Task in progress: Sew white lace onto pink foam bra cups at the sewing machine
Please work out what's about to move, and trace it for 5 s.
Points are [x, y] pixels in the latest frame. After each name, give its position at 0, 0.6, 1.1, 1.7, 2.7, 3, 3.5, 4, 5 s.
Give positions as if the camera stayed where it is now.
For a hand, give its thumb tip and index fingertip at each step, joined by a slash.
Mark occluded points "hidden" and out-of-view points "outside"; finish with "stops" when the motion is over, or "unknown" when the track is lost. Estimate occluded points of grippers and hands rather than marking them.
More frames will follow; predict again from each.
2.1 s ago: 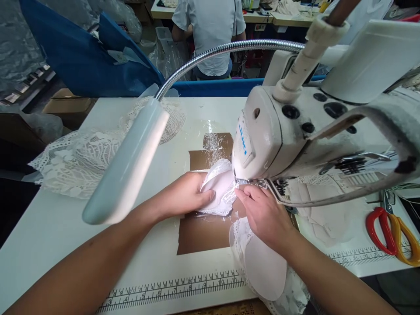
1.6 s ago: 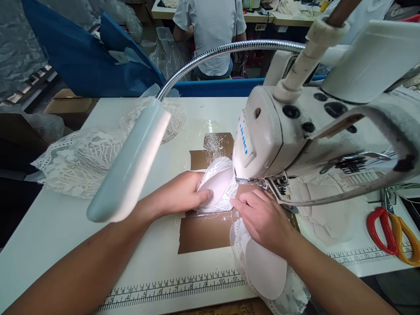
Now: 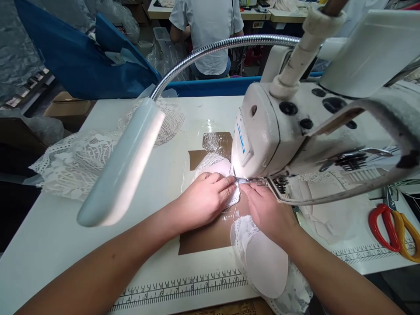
pink foam bra cup with white lace: [217, 177] [216, 175] [214, 173] [212, 172] [208, 168] [204, 194] [192, 230] [190, 242] [198, 254]
black thread snips: [295, 218] [295, 218] [295, 218] [295, 218] [295, 218] [295, 218] [267, 194] [231, 217] [225, 216]
left hand: [230, 198]/[235, 190] [234, 205]/[239, 198] [232, 199]/[237, 195] [230, 199]/[234, 197] [225, 195]/[231, 182] [221, 222]/[213, 199] [204, 199]/[204, 199] [201, 207]/[201, 211] [219, 225]/[221, 226]
right hand: [254, 197]/[241, 187] [253, 197]/[239, 189] [250, 198]/[236, 189] [252, 200]/[235, 193] [246, 197]/[238, 187] [269, 196]/[265, 192] [279, 197]/[275, 196] [220, 219]/[222, 215] [229, 215]/[222, 206]

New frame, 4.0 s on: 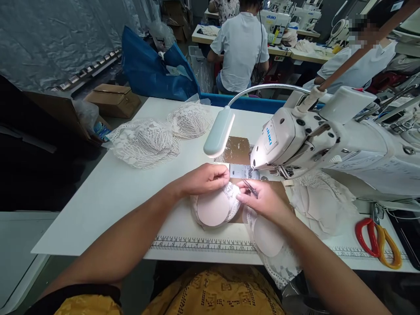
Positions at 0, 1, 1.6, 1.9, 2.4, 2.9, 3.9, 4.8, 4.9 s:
pink foam bra cup with white lace: [215, 206] [221, 213] [222, 215] [223, 214] [222, 210] [229, 215] [225, 212] stops
left hand: [228, 181]/[226, 186] [240, 195]/[238, 200] [240, 198]/[234, 202] [241, 197]/[234, 202] [223, 188]/[219, 191] [231, 195]/[230, 193] [240, 192]/[235, 195] [240, 197]/[230, 197] [239, 196]/[234, 196]
right hand: [239, 194]/[239, 194] [247, 191]/[240, 187] [243, 196]/[239, 195] [243, 193]/[241, 191] [241, 191]/[246, 198] [237, 192]/[240, 194] [240, 194]/[237, 190] [243, 184]/[245, 193] [248, 182]/[246, 187]

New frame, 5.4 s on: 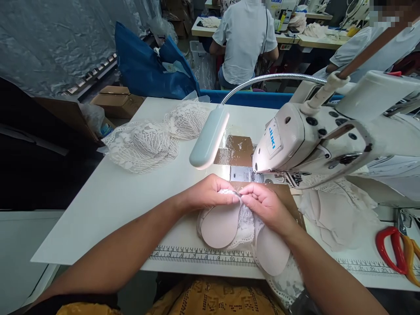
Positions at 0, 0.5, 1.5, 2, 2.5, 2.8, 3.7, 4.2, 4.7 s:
pink foam bra cup with white lace: [222, 223] [219, 224] [139, 145] [143, 143] stops
pink foam bra cup with white lace: [272, 251] [272, 250] [183, 121] [187, 120] stops
black thread snips: [246, 195] [295, 229] [311, 252] [319, 265] [344, 244] [346, 247] [342, 243] [336, 239] [340, 243]
pink foam cup with lace and mesh: hidden hidden hidden hidden [359, 212] [373, 211] [339, 206] [341, 206] [350, 239]
left hand: [240, 200]/[233, 205] [216, 213]/[212, 213] [158, 153]/[152, 134] [301, 231]/[329, 226] [361, 204]/[361, 200] [363, 206]/[370, 203] [322, 210]/[343, 200] [328, 212]/[344, 195] [387, 282]/[408, 291]
right hand: [241, 196]/[239, 197] [286, 231]/[286, 228] [191, 149]/[185, 150] [319, 263]/[313, 261] [346, 245]/[340, 228] [343, 245]/[339, 227] [345, 246]/[335, 227] [345, 246]/[332, 225] [341, 244]/[332, 228]

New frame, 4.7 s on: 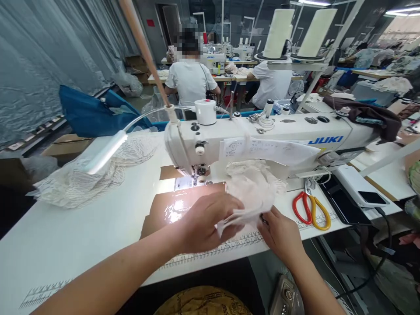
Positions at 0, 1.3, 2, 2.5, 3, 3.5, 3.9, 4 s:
black thread snips: [262, 219] hidden [261, 229] stops
pink foam cup with lace and mesh: [248, 208] hidden [130, 303] outside [160, 255] [163, 232] [140, 267] [141, 266]
pink foam cup with lace and mesh: [241, 215] [84, 245] [70, 239] stops
left hand: [239, 224]/[244, 223] [73, 224]/[77, 220] [116, 281]/[127, 273] outside/[161, 257] [145, 267]/[158, 255] [162, 264]/[171, 245] [134, 282]/[148, 236] [138, 276]/[151, 237]

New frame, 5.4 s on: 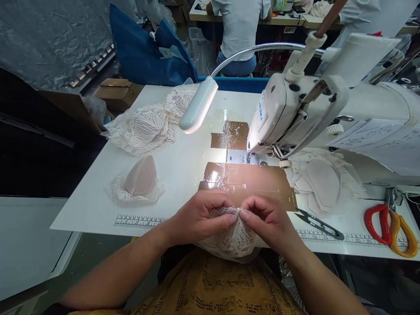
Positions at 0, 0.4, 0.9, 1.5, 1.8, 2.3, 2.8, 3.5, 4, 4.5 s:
pink foam cup with lace and mesh: [230, 233] [217, 175] [229, 162] [232, 160] [232, 157] [229, 155] [183, 181] [183, 181] [143, 179] [147, 177]
pink foam cup with lace and mesh: [138, 180] [138, 180] [138, 180] [138, 180] [138, 180] [138, 180] [135, 182] [217, 226] [224, 219] [231, 212]
left hand: [237, 220]/[237, 220] [206, 162]/[200, 172] [250, 178]/[242, 183] [246, 167]/[249, 166] [245, 166]/[251, 162] [241, 163]/[247, 154] [166, 167]/[164, 159] [195, 213]/[197, 211] [180, 212]/[177, 180] [202, 233]/[217, 220]
right hand: [240, 211]/[244, 219] [266, 193]/[262, 193] [259, 181]/[249, 184] [259, 175]/[247, 168] [261, 177]/[246, 167] [260, 177]/[246, 166] [254, 178]/[247, 171] [226, 243]/[213, 209] unknown

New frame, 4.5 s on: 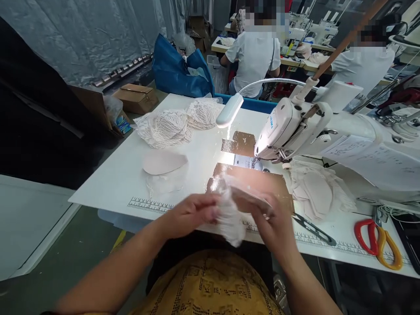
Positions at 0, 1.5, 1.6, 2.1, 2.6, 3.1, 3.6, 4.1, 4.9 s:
pink foam cup with lace and mesh: [236, 206] [238, 219] [238, 218] [236, 207] [231, 163] [232, 166] [235, 161] [233, 159] [230, 191]
left hand: [217, 210]/[227, 205] [245, 207]/[242, 206] [245, 203]/[242, 206] [234, 174]/[226, 182] [241, 173]/[242, 180] [253, 174]/[251, 176] [251, 168]/[254, 166] [247, 164]/[250, 162] [239, 171]/[241, 169]
right hand: [255, 207]/[256, 213] [247, 201]/[251, 209] [247, 201]/[251, 208] [260, 190]/[260, 192] [267, 178]/[258, 179] [259, 182]/[249, 177] [262, 179]/[250, 169] [265, 182]/[251, 171] [260, 185]/[249, 182]

